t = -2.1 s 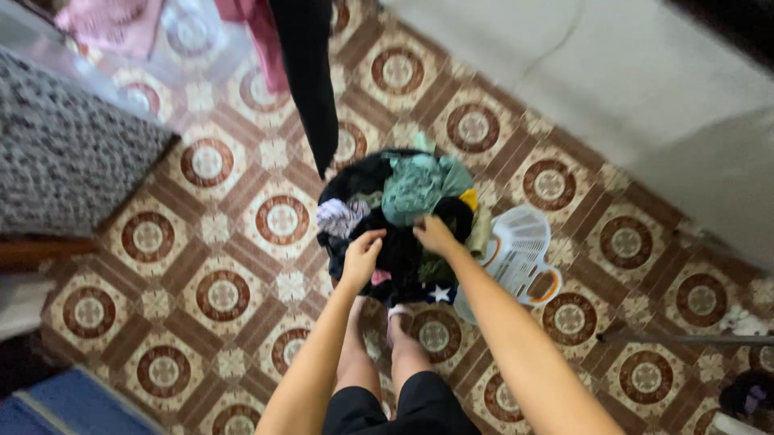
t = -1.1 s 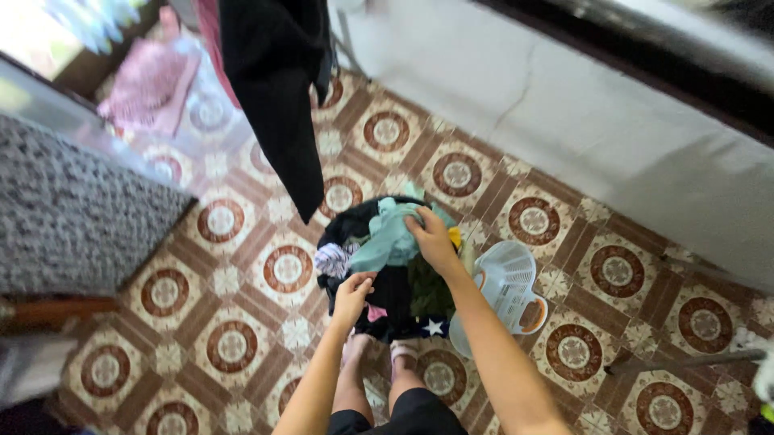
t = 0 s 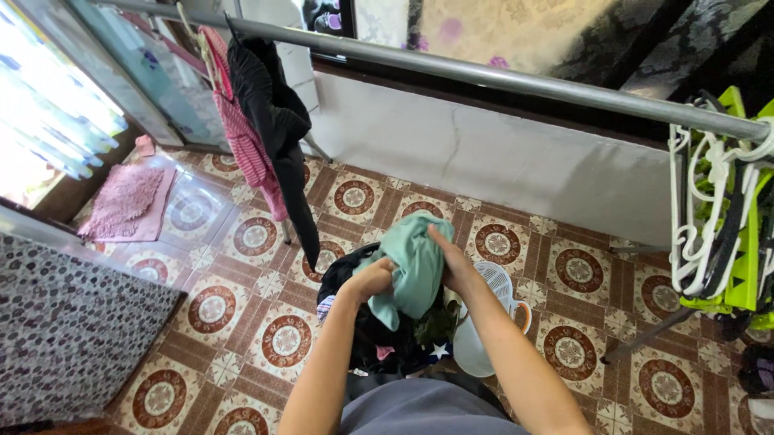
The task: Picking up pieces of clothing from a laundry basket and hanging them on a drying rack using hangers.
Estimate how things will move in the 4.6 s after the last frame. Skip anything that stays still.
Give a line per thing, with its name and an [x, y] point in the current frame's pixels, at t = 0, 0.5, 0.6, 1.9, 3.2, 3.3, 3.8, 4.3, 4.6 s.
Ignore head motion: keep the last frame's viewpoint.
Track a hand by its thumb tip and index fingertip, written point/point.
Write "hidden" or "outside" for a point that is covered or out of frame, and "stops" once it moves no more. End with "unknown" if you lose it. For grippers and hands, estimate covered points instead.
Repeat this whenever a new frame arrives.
mint green pants: [411, 266] [415, 249] [418, 251] [472, 248] [501, 289] [503, 289] [497, 289] [479, 289] [465, 292]
black plastic hanger: hidden hidden hidden hidden [759, 191] [759, 192] outside [686, 311] [583, 287]
left hand: [397, 282]/[412, 281] [400, 251]/[392, 201] [403, 246]/[402, 200] [460, 178]/[441, 163] [568, 243]/[556, 242] [568, 242]/[556, 241] [548, 252]/[548, 236] [512, 239]/[521, 229] [473, 233]/[480, 227]
right hand: [435, 226]/[414, 235] [431, 217]/[421, 212] [434, 213]/[422, 205] [544, 226]/[545, 229] [710, 213]/[747, 193] [719, 211]/[750, 190] [757, 242]/outside [678, 348]/[682, 346] [619, 308]/[621, 304]

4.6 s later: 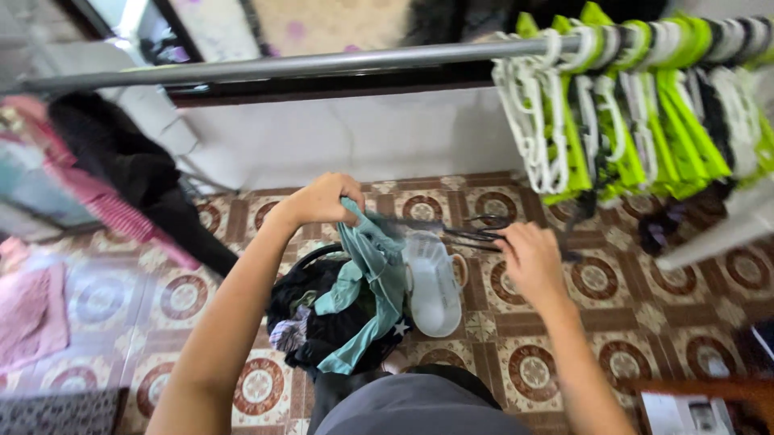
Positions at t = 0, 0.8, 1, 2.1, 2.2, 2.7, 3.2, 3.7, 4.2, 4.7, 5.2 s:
mint green pants: [370, 278] [273, 310] [267, 308] [269, 278] [276, 274] [297, 268] [281, 269] [285, 268] [304, 200] [262, 204] [227, 205]
black plastic hanger: [466, 233] [268, 255] [228, 259] [92, 261] [125, 250] [158, 257] [170, 245] [190, 236] [191, 109] [128, 107] [90, 101]
left hand: [354, 224]/[360, 215] [287, 234]/[281, 219] [265, 232]/[253, 245] [147, 245]/[156, 265] [149, 245]/[156, 266] [225, 233]/[225, 248] [219, 247]/[217, 248] [197, 214]/[194, 215] [223, 161]/[169, 122] [205, 142]/[187, 129] [148, 191]/[142, 175]
right hand: [496, 240]/[498, 236] [346, 231]/[341, 228] [322, 229]/[317, 228] [362, 213]/[371, 206] [367, 208]/[383, 202] [285, 180]/[294, 155] [324, 211]/[323, 204] [331, 211]/[329, 203] [332, 146]/[332, 133] [232, 161]/[236, 148] [171, 156]/[181, 142]

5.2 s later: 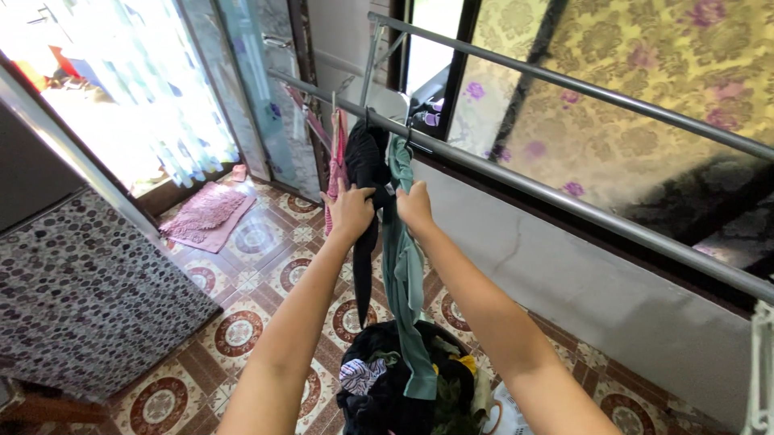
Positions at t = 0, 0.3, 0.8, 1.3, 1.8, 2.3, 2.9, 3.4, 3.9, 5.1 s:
mint green pants: [405, 248] [401, 249] [388, 226] stops
black plastic hanger: [408, 139] [401, 138] hidden hidden hidden hidden hidden [388, 137] stops
olive green shorts: [450, 393] [450, 393] [450, 393] [450, 393] [443, 368] [452, 371] [520, 382] [484, 412] [466, 412] outside
left hand: [370, 204]/[373, 190] [370, 208]/[375, 189] [389, 285]/[391, 263] [398, 388]/[397, 377] [393, 425]/[392, 418] [396, 432]/[396, 424] [438, 418]/[432, 389] [447, 328]/[464, 336] [450, 331]/[443, 330] [512, 355]/[523, 334]
right hand: [398, 189]/[410, 182] [390, 188]/[406, 181] [405, 257]/[424, 232] [439, 374]/[444, 367] [435, 401]/[438, 388] [449, 399]/[443, 394] [534, 366]/[534, 361] [504, 379]/[504, 347] [504, 373]/[508, 371] [544, 329]/[551, 329]

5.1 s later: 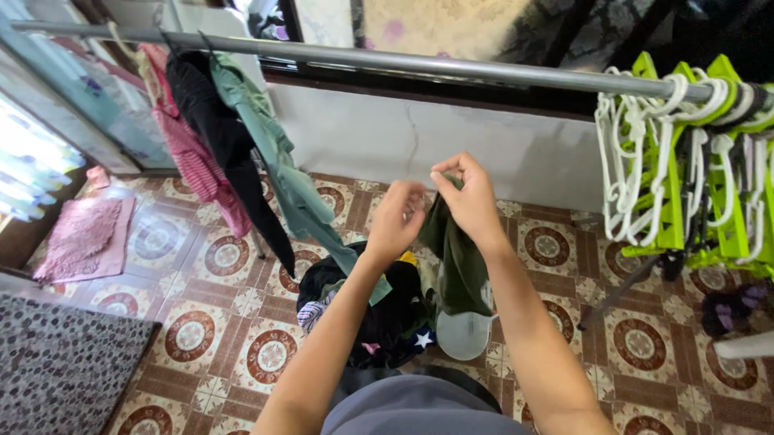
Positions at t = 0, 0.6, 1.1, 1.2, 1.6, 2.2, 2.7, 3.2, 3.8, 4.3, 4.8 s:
olive green shorts: [457, 254] [451, 251] [459, 255] [454, 248] [455, 235] [483, 249] [498, 252] [478, 240] [416, 237] [370, 275] [332, 251]
white plastic hanger: hidden hidden hidden hidden hidden [686, 158] [684, 180] [591, 232] [526, 222] [420, 215] [382, 200]
left hand: [420, 209]/[421, 188] [460, 239]/[438, 235] [417, 220]/[409, 217] [412, 214]/[412, 213] [460, 190]/[461, 194] [514, 203]/[499, 211] [521, 203]/[509, 212] [499, 205]/[492, 209] [422, 203]/[414, 199] [402, 230]/[403, 224] [330, 213]/[324, 206]
right hand: [433, 174]/[439, 172] [463, 172]/[464, 167] [495, 232]/[500, 221] [498, 247]/[510, 227] [519, 244]/[530, 237] [648, 177]/[677, 155] [677, 182]/[685, 177] [621, 297]/[613, 287] [564, 235]/[558, 227] [431, 224]/[423, 222] [398, 209]/[397, 206]

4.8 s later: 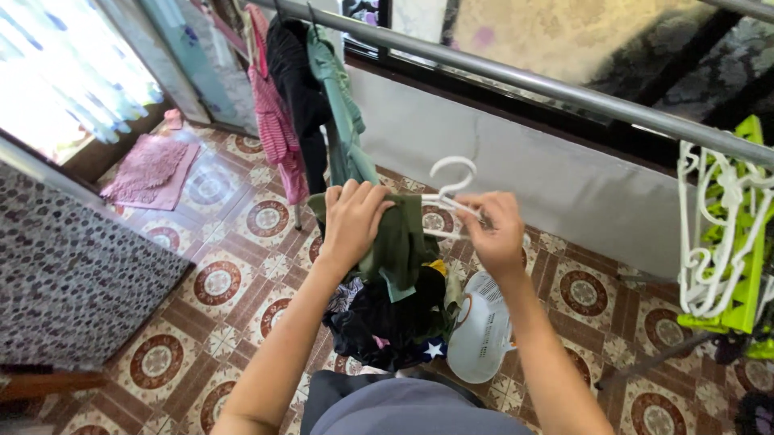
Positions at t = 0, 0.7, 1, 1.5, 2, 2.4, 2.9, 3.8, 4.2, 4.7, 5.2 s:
olive green shorts: [389, 239] [346, 245] [375, 243] [401, 231] [410, 227] [425, 232] [425, 220] [438, 227] [442, 236] [460, 230] [480, 216]
white plastic hanger: [440, 203] [359, 169] [345, 184] [377, 169] [399, 158] [420, 153] [449, 158] [461, 168] [455, 172] [461, 159] [475, 126]
left hand: [391, 202]/[387, 195] [311, 188]/[307, 184] [299, 199]/[298, 191] [333, 182]/[334, 173] [358, 176]/[354, 168] [361, 187]/[352, 165] [338, 171]/[334, 172] [366, 181]/[365, 175] [393, 184]/[385, 180] [397, 166]/[393, 166] [360, 142]/[353, 126]
right hand: [454, 215]/[454, 212] [402, 260]/[407, 254] [454, 228]/[461, 217] [463, 195]/[481, 187] [452, 188]/[454, 163] [498, 178]/[510, 180] [506, 180]/[516, 183] [512, 178]/[516, 180] [507, 185]/[521, 194] [534, 199]/[543, 182] [525, 188]/[546, 194]

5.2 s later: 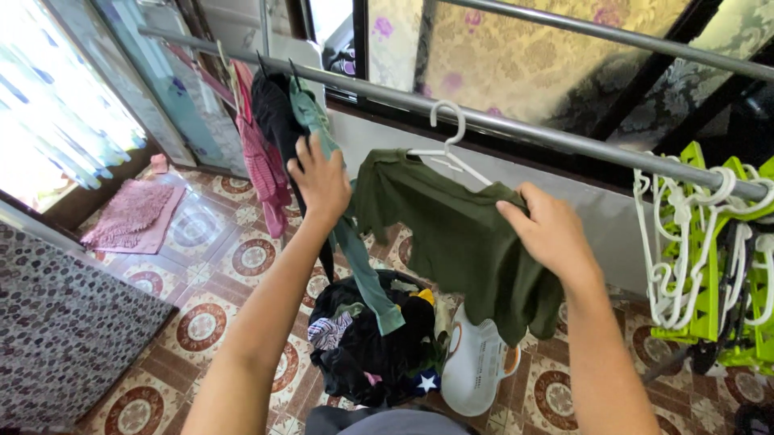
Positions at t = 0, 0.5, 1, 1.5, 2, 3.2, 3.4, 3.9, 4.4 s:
olive green shorts: [460, 236] [379, 167] [355, 184] [352, 195] [348, 177] stops
white plastic hanger: [447, 152] [369, 110] [343, 101] [329, 104] stops
white striped garment: [328, 331] [328, 331] [328, 331] [328, 331] [328, 331] [319, 291] [314, 285] [331, 282] [416, 274]
left hand: [342, 172]/[335, 157] [316, 210]/[313, 172] [330, 208]/[317, 180] [333, 208]/[316, 180] [351, 248]/[341, 224] [325, 332]/[323, 325] [324, 343]/[323, 335] [305, 296]/[330, 288] [391, 255]/[399, 256]
right hand: [498, 206]/[519, 211] [391, 164]/[405, 164] [348, 145]/[362, 146] [334, 144]/[347, 144] [368, 218]/[383, 199] [330, 307]/[328, 300] [327, 300]/[325, 292] [360, 287]/[350, 283] [448, 280]/[461, 258]

